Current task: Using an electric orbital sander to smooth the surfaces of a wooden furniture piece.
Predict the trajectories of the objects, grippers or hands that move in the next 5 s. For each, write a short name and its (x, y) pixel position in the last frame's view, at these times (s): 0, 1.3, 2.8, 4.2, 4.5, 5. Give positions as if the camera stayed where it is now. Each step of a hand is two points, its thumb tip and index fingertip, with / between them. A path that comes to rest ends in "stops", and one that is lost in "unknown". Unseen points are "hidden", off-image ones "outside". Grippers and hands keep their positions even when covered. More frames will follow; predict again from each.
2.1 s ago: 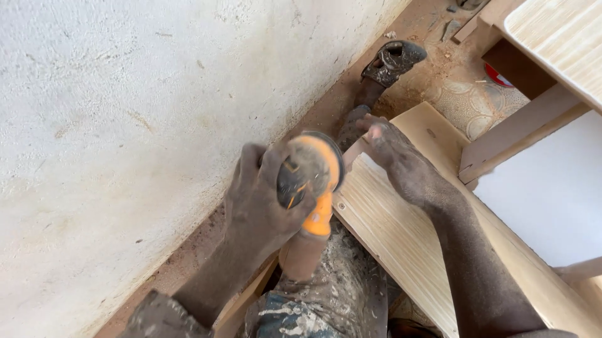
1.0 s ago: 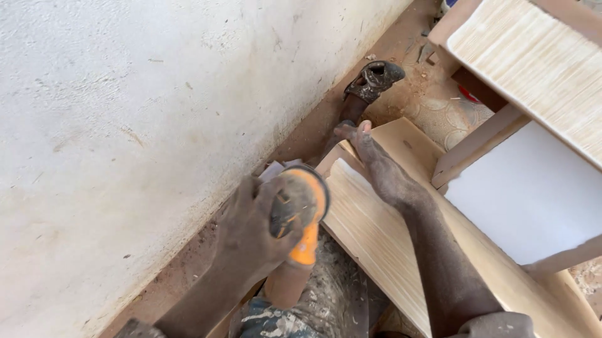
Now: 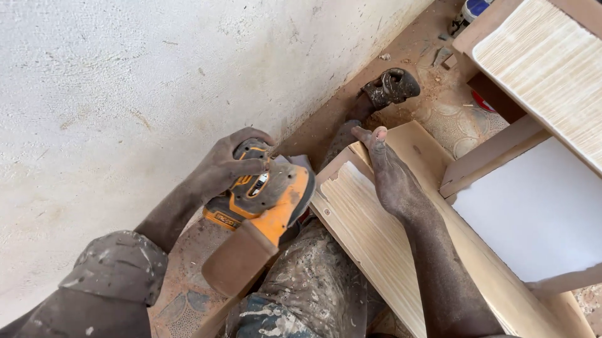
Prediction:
orange and black orbital sander: (259, 202) outside outside outside outside outside
wooden furniture piece with white column: (508, 207) (547, 282) outside (592, 304) (599, 321) (553, 268)
left hand: (268, 168)/(272, 142) outside outside outside outside outside
right hand: (386, 129)/(353, 134) outside outside outside outside outside

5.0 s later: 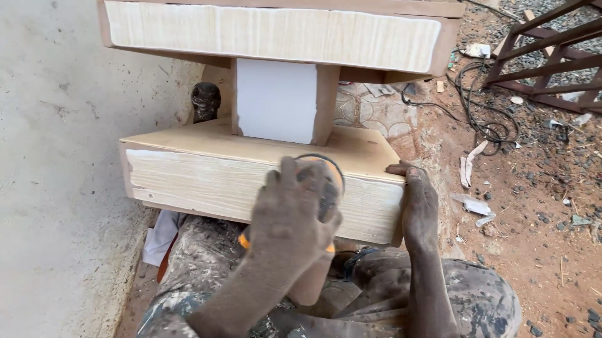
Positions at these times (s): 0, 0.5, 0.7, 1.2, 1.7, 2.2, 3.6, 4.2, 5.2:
orange and black orbital sander: (309, 205) (276, 206) (292, 204) (177, 205) (136, 186) (119, 179) (135, 188) (148, 187) (145, 186)
wooden furniture piece with white column: (277, 113) (276, 119) (275, 115) (273, 117) (249, 102) (229, 98) (232, 99) (234, 96) (239, 100)
left hand: (329, 213)/(316, 168) (302, 216)/(278, 180) (330, 220)/(317, 179) (198, 201)/(164, 170) (147, 181)/(111, 167) (127, 185)/(94, 162) (146, 196)/(109, 171) (165, 201)/(130, 171) (162, 192)/(124, 166)
right hand: (412, 172)/(386, 175) (408, 179)/(386, 177) (407, 174)/(386, 174) (260, 154)/(275, 152) (174, 138)/(191, 136) (156, 139)/(165, 144) (159, 137)/(163, 141) (158, 136)/(162, 141) (182, 140)/(183, 142)

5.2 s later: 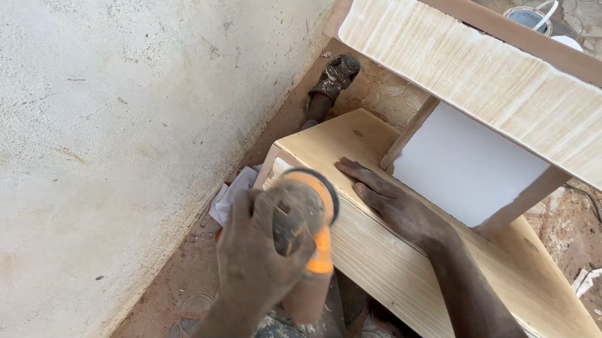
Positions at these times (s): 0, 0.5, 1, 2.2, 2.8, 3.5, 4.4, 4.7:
orange and black orbital sander: (299, 225) (310, 221) outside outside (503, 329) (191, 183) (294, 198) (463, 324)
wooden furniture piece with white column: (461, 174) (462, 178) (459, 185) (431, 196) (448, 194) (439, 195) (441, 198) (438, 192)
left hand: (311, 238)/(286, 190) (323, 219)/(299, 178) outside outside outside/(542, 304) (196, 148)/(172, 113) (326, 179)/(337, 127) outside/(539, 276)
right hand: (359, 183)/(341, 167) (444, 236)/(438, 216) (502, 277)/(484, 252) outside outside (335, 232)/(335, 197) (437, 314)/(447, 293) outside

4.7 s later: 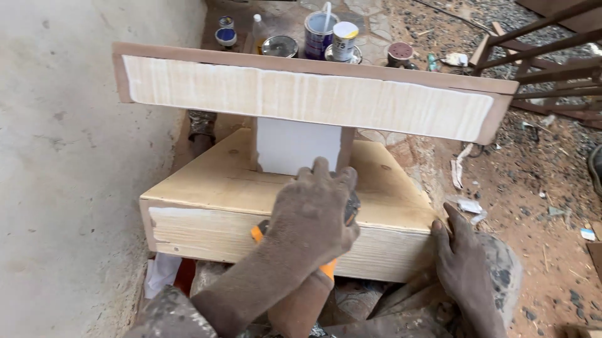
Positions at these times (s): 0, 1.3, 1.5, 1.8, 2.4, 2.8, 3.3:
orange and black orbital sander: (315, 235) (419, 295) (409, 290) (315, 286) (335, 267) (256, 259) (228, 282)
wooden furniture piece with white column: (299, 158) (299, 140) (304, 131) (303, 135) (297, 142) (305, 149) (305, 149)
left hand: (348, 223)/(337, 175) (449, 319)/(451, 271) (440, 311)/(440, 268) (323, 279)/(301, 251) (366, 282)/(360, 243) (266, 256)/(233, 225) (240, 275)/(192, 239)
right hand: (432, 225)/(438, 209) (461, 225)/(449, 201) (459, 221)/(450, 199) (450, 215)/(452, 202) (445, 215)/(442, 208) (391, 224)/(394, 209) (205, 302)/(210, 272)

